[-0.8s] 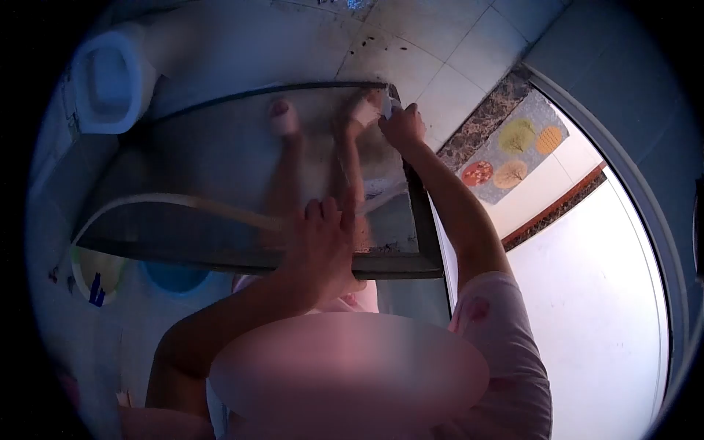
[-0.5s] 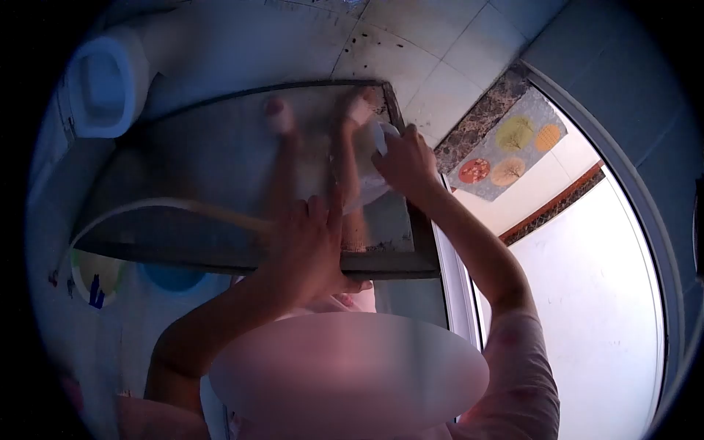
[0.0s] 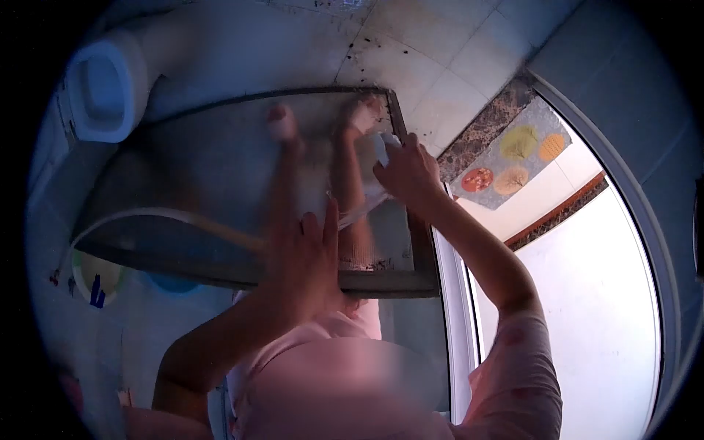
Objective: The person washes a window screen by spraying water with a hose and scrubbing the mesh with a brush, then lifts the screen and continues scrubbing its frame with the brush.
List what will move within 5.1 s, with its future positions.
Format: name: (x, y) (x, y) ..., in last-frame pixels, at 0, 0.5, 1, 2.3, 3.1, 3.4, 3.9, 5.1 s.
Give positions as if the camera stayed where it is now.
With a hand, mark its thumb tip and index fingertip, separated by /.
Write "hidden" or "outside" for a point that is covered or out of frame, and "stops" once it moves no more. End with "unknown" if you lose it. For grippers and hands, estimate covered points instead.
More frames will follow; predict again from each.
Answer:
dark-framed mesh window screen: (275, 191) (278, 191) (275, 192) (221, 230) (227, 232) (229, 228) (234, 228) (318, 230)
white scrub brush: (387, 150) (404, 145) (384, 140) (432, 206) (422, 204) (439, 200) (406, 196) (482, 219)
pale water hose: (181, 216) (183, 217) (180, 222) (148, 260) (156, 258) (159, 256) (164, 257) (180, 298)
left hand: (349, 297)/(329, 201) (358, 306)/(332, 211) (363, 305)/(328, 210) (373, 296)/(351, 257) (379, 298)/(352, 248) (375, 287)/(349, 253) (378, 290)/(349, 251) (374, 280)/(373, 238)
right hand: (377, 163)/(392, 150) (395, 158)/(406, 138) (373, 153)/(388, 141) (418, 225)/(428, 203) (404, 227)/(421, 194) (428, 221)/(446, 192) (403, 216)/(421, 196) (493, 220)/(475, 209)

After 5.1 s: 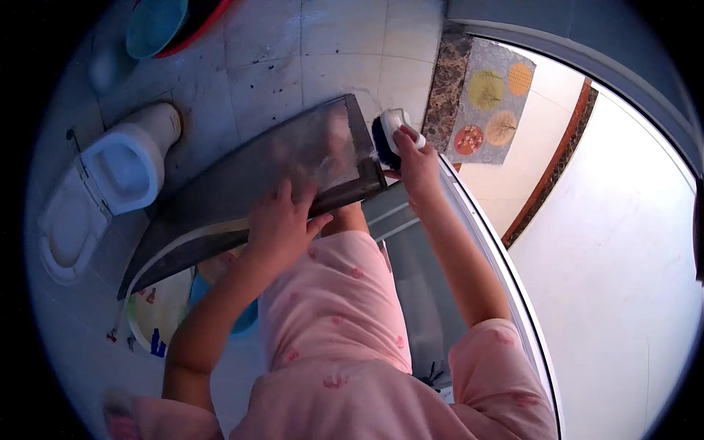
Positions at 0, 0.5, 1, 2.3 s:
dark-framed mesh window screen: (262, 185) (262, 185) (266, 186) (242, 181)
white scrub brush: (394, 136) (380, 140) (385, 158) (341, 143)
pale water hose: (181, 239) (185, 243) (192, 244) (172, 228)
left hand: (320, 215)/(307, 182) (329, 216)/(331, 179) (326, 218)/(339, 183) (321, 228)/(308, 190)
right hand: (396, 131)/(389, 134) (380, 146)/(386, 151) (383, 163)/(389, 156) (345, 149)/(348, 144)

